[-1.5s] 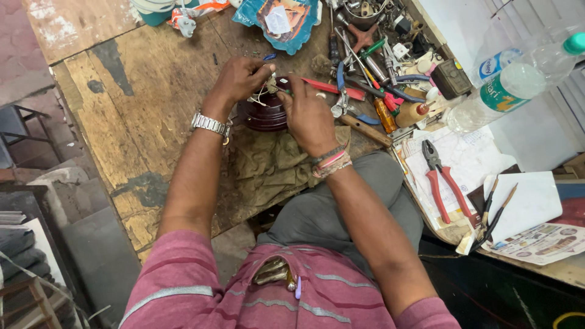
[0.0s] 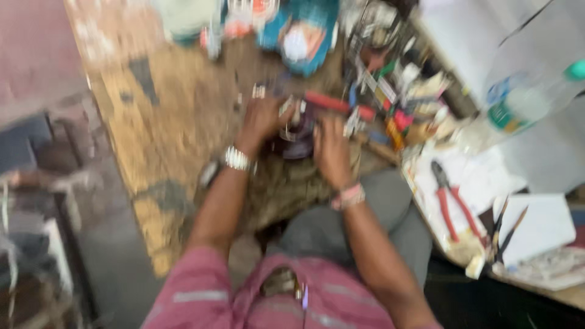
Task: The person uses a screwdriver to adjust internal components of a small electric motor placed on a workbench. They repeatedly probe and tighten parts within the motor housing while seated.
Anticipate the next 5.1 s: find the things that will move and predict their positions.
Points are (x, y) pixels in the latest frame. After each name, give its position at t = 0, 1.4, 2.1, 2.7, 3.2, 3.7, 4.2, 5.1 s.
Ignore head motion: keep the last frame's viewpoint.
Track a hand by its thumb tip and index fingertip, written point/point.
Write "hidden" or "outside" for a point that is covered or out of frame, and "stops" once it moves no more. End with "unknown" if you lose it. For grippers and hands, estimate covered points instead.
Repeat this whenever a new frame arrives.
round maroon fan motor: (292, 129) (300, 126) (301, 127) (301, 126) (301, 126) (302, 124) stops
small green-handled screwdriver: hidden (326, 123) (317, 139) (315, 139) (315, 138) (315, 133) (321, 136) (328, 138)
left hand: (299, 106)/(290, 97) (303, 110)/(287, 110) (303, 111)/(285, 107) (303, 110)/(284, 107) (303, 110)/(286, 108) (303, 111)/(285, 109) (302, 115)/(287, 106) (295, 125)/(293, 121)
right hand: (316, 127)/(319, 114) (325, 125)/(327, 118) (313, 141)/(315, 129) (310, 140)/(313, 128) (310, 138)/(313, 126) (308, 133)/(311, 120) (317, 137)/(320, 127) (323, 142)/(327, 135)

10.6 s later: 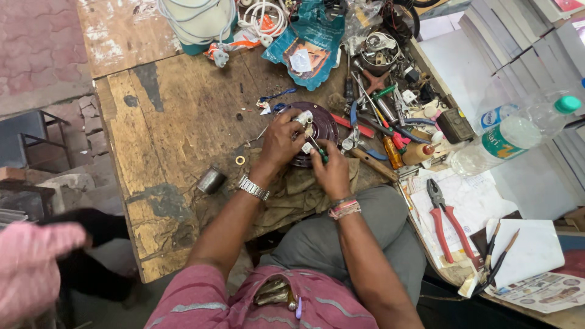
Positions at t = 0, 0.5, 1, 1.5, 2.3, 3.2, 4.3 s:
small green-handled screwdriver: (320, 150) (316, 150) (329, 152) (331, 153) (323, 154) (320, 155) (319, 158)
left hand: (303, 135)/(300, 132) (299, 136)/(299, 131) (298, 136)/(295, 134) (299, 143)/(296, 138) (303, 149)/(302, 145) stops
right hand: (317, 149)/(318, 142) (313, 148)/(308, 144) (326, 152)/(324, 146) (327, 150)/(330, 144) (311, 148)/(313, 146) (314, 154)/(313, 146) (313, 156)/(314, 152)

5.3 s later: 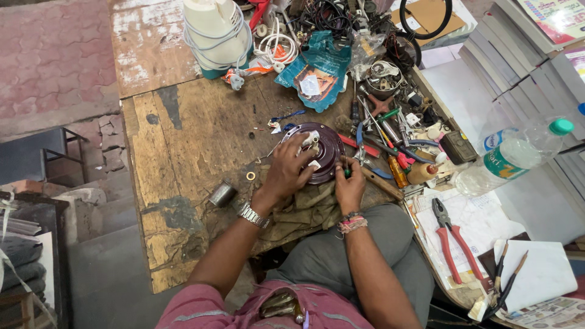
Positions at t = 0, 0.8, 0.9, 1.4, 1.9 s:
round maroon fan motor: (314, 153) (315, 153) (314, 154) (314, 163) (313, 164)
small green-handled screwdriver: (346, 169) (357, 164) stops
left hand: (315, 168)/(314, 151) (324, 142)/(315, 130) (323, 143)/(314, 133) (320, 155)/(313, 142) (317, 156)/(307, 150)
right hand: (339, 165)/(342, 158) (346, 161)/(356, 149) (349, 162)/(360, 149) (349, 162)/(357, 150) (347, 162)/(353, 150)

